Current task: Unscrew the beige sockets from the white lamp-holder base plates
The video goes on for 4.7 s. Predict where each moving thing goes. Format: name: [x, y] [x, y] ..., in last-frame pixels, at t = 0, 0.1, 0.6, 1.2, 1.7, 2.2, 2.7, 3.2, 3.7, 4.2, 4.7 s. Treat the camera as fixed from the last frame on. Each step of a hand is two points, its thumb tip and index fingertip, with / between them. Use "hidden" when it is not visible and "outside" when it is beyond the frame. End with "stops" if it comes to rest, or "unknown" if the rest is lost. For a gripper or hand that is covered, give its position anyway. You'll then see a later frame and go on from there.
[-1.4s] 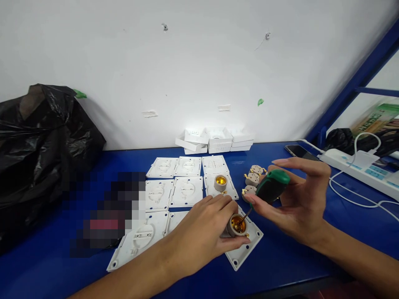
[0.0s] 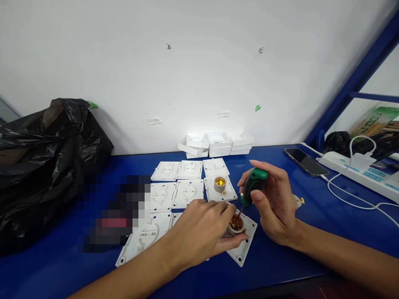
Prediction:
green and black screwdriver: [252, 188] [253, 188] [257, 190] [256, 194] [254, 191] [254, 193] [254, 192] [253, 192] [254, 196] stops
left hand: [245, 237]/[228, 225] [243, 237]/[228, 223] [246, 244]/[227, 217] [239, 244]/[234, 217] [239, 246]/[230, 219] [238, 246]/[230, 219] [243, 247]/[231, 219] [239, 247]/[230, 219] stops
right hand: [248, 194]/[254, 164] [251, 194]/[252, 163] [252, 200]/[264, 173] [250, 204]/[265, 178] [249, 203]/[256, 172] [251, 205]/[256, 174] [250, 206]/[254, 175] stops

